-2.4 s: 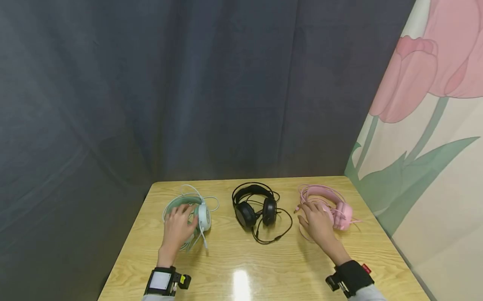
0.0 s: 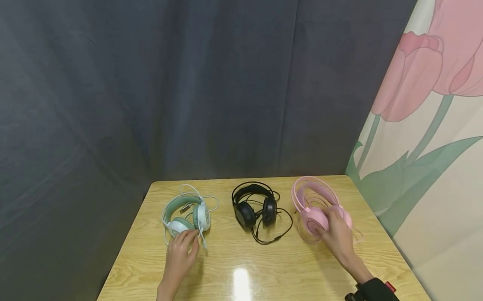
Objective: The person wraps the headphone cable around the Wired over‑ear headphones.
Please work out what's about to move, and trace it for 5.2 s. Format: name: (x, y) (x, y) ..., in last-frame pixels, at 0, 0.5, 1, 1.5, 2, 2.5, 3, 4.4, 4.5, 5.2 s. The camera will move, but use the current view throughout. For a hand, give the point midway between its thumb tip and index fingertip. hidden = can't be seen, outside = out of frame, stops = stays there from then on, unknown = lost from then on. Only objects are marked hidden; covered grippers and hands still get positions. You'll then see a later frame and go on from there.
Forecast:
pink wired over-ear headphones: (320, 207) (301, 206) (276, 213) (267, 223) (262, 227) (255, 227) (250, 224) (254, 232) (257, 237) (260, 241)
left hand: (203, 235) (215, 207) (237, 193) (243, 201) (241, 212) (237, 211) (230, 211) (238, 217) (239, 219) (241, 226)
right hand: (324, 219) (311, 234) (300, 245) (298, 254) (293, 257) (284, 253) (310, 234) (282, 239) (280, 238) (278, 224)

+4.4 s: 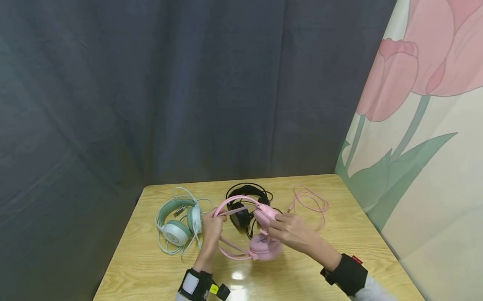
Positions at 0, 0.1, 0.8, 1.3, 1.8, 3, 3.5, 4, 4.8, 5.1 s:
pink wired over-ear headphones: (249, 228) (252, 233) (255, 237) (259, 240) (256, 247) (263, 236) (261, 223) (257, 215) (244, 210) (240, 210)
left hand: (232, 216) (234, 218) (236, 224) (240, 228) (236, 230) (236, 219) (233, 214) (230, 211) (223, 210) (221, 210)
right hand: (276, 234) (274, 233) (272, 220) (276, 213) (286, 213) (282, 210) unknown

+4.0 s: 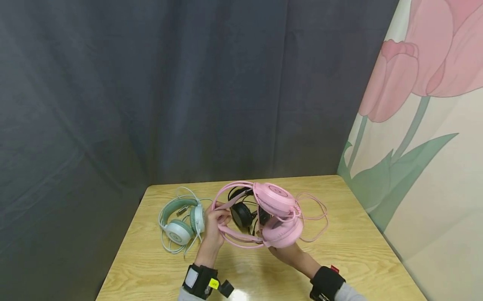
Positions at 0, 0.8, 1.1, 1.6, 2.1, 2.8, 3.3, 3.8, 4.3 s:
pink wired over-ear headphones: (259, 215) (246, 210) (242, 210) (241, 213) (253, 222) (256, 226) (258, 233) (260, 230) (262, 238)
left hand: (232, 210) (225, 210) (223, 210) (222, 210) (236, 213) (242, 217) (244, 220) (244, 221) (245, 226)

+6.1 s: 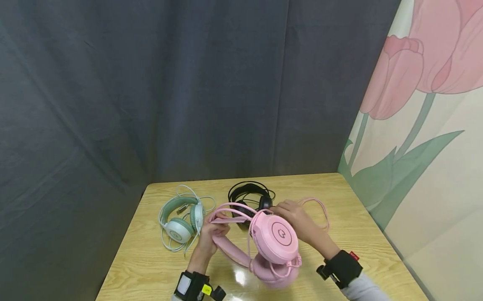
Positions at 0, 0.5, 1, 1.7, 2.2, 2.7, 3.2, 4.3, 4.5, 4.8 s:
pink wired over-ear headphones: (259, 244) (262, 233) (260, 216) (254, 212) (247, 211) (242, 213) (242, 213) (254, 229) (256, 232) (260, 239)
left hand: (231, 223) (232, 215) (230, 210) (228, 210) (224, 212) (223, 213) (223, 213) (238, 220) (240, 222) (244, 225)

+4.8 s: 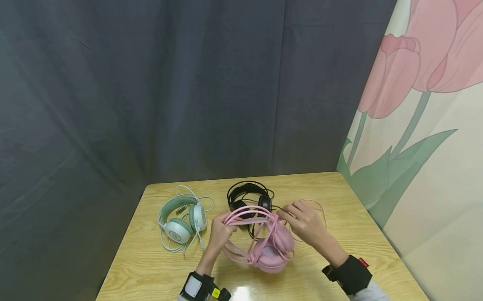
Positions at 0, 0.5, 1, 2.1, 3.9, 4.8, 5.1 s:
pink wired over-ear headphones: (260, 238) (259, 242) (258, 247) (261, 250) (259, 219) (246, 211) (245, 212)
left hand: (243, 225) (242, 227) (240, 231) (236, 229) (232, 212) (225, 211) (225, 212)
right hand: (286, 212) (291, 211) (297, 204) (281, 212) (265, 236) (265, 246) (270, 245)

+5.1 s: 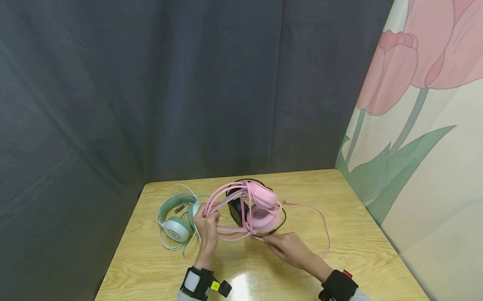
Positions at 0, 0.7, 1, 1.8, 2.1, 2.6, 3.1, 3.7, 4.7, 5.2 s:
pink wired over-ear headphones: (244, 210) (239, 211) (239, 209) (247, 218) (245, 218) (254, 226) (259, 233) (258, 240) (262, 243) (265, 227)
left hand: (223, 210) (219, 212) (219, 211) (229, 215) (228, 214) (238, 219) (241, 224) (238, 228) (233, 223) (235, 215)
right hand: (269, 243) (280, 232) (283, 228) (284, 215) (286, 212) (277, 210) (287, 204) (289, 201) (276, 211) unknown

